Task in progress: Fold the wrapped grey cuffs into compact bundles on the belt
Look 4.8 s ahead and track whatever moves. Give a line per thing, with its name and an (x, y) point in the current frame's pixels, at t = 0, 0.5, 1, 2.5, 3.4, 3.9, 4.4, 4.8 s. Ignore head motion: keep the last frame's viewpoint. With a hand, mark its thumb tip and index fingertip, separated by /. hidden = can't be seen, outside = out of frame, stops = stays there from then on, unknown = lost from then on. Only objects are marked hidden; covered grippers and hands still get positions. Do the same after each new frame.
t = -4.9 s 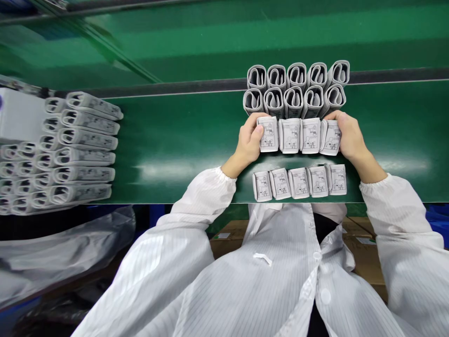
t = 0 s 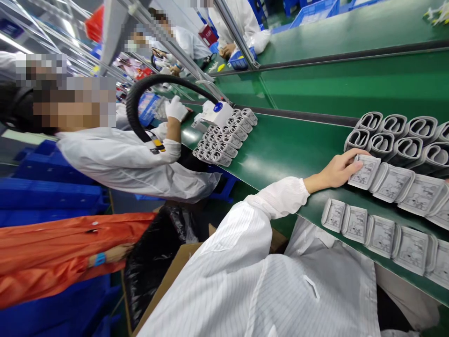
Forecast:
row of four grey cuffs: (405, 187) (394, 184) (383, 180) (377, 183) stops

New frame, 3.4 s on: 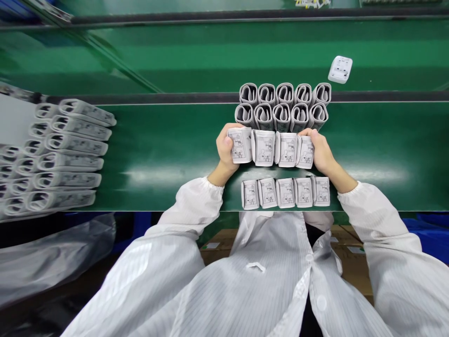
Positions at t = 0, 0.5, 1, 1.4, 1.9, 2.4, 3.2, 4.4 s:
right hand: (311, 125)/(297, 142) (313, 124)/(297, 142) (313, 124)/(297, 141) (311, 124)/(297, 142) (315, 122)/(297, 142) (317, 120)/(299, 140) stops

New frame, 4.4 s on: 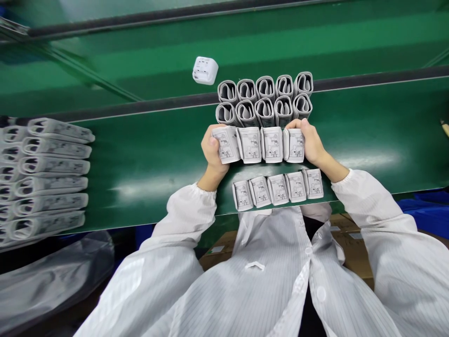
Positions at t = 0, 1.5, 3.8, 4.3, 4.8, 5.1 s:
row of five grey cuffs: (278, 189) (278, 189) (278, 189) (278, 184) (269, 183) (276, 175)
left hand: (207, 137)/(227, 132) (207, 139)/(227, 132) (224, 170)/(218, 150) (251, 200)/(242, 176) (249, 199)/(233, 170) (250, 196)/(231, 177)

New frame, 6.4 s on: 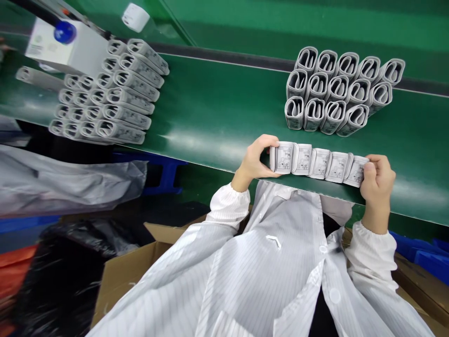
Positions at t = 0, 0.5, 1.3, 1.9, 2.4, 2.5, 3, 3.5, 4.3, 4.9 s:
left hand: (286, 176)/(276, 146) (286, 177)/(276, 146) (284, 181)/(281, 138) (273, 179)/(269, 137) (284, 176)/(282, 133) (285, 177)/(283, 133) (285, 163)/(282, 135) stops

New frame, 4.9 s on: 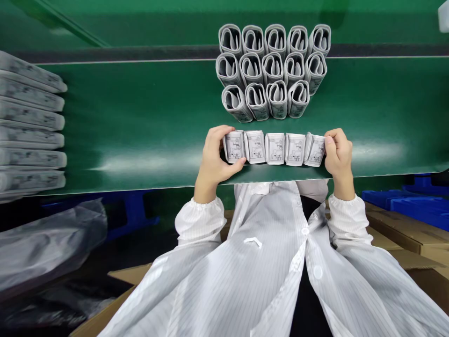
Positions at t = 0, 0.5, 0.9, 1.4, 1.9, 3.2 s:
row of four grey cuffs: (267, 100) (267, 100) (267, 100) (267, 100) (267, 100) (259, 105)
row of five grey cuffs: (275, 148) (276, 148) (275, 148) (274, 147) (273, 147) (248, 127)
bunch of ten grey cuffs: (274, 53) (274, 53) (274, 53) (274, 53) (274, 53) (284, 83)
left hand: (245, 160)/(232, 130) (245, 161)/(228, 132) (248, 161)/(231, 131) (246, 160)/(229, 131) (246, 160)/(228, 131) (252, 132)/(223, 110)
right hand: (326, 135)/(324, 143) (326, 134)/(325, 144) (328, 137)/(321, 144) (326, 138)/(320, 144) (325, 135)/(323, 145) (301, 105)/(297, 69)

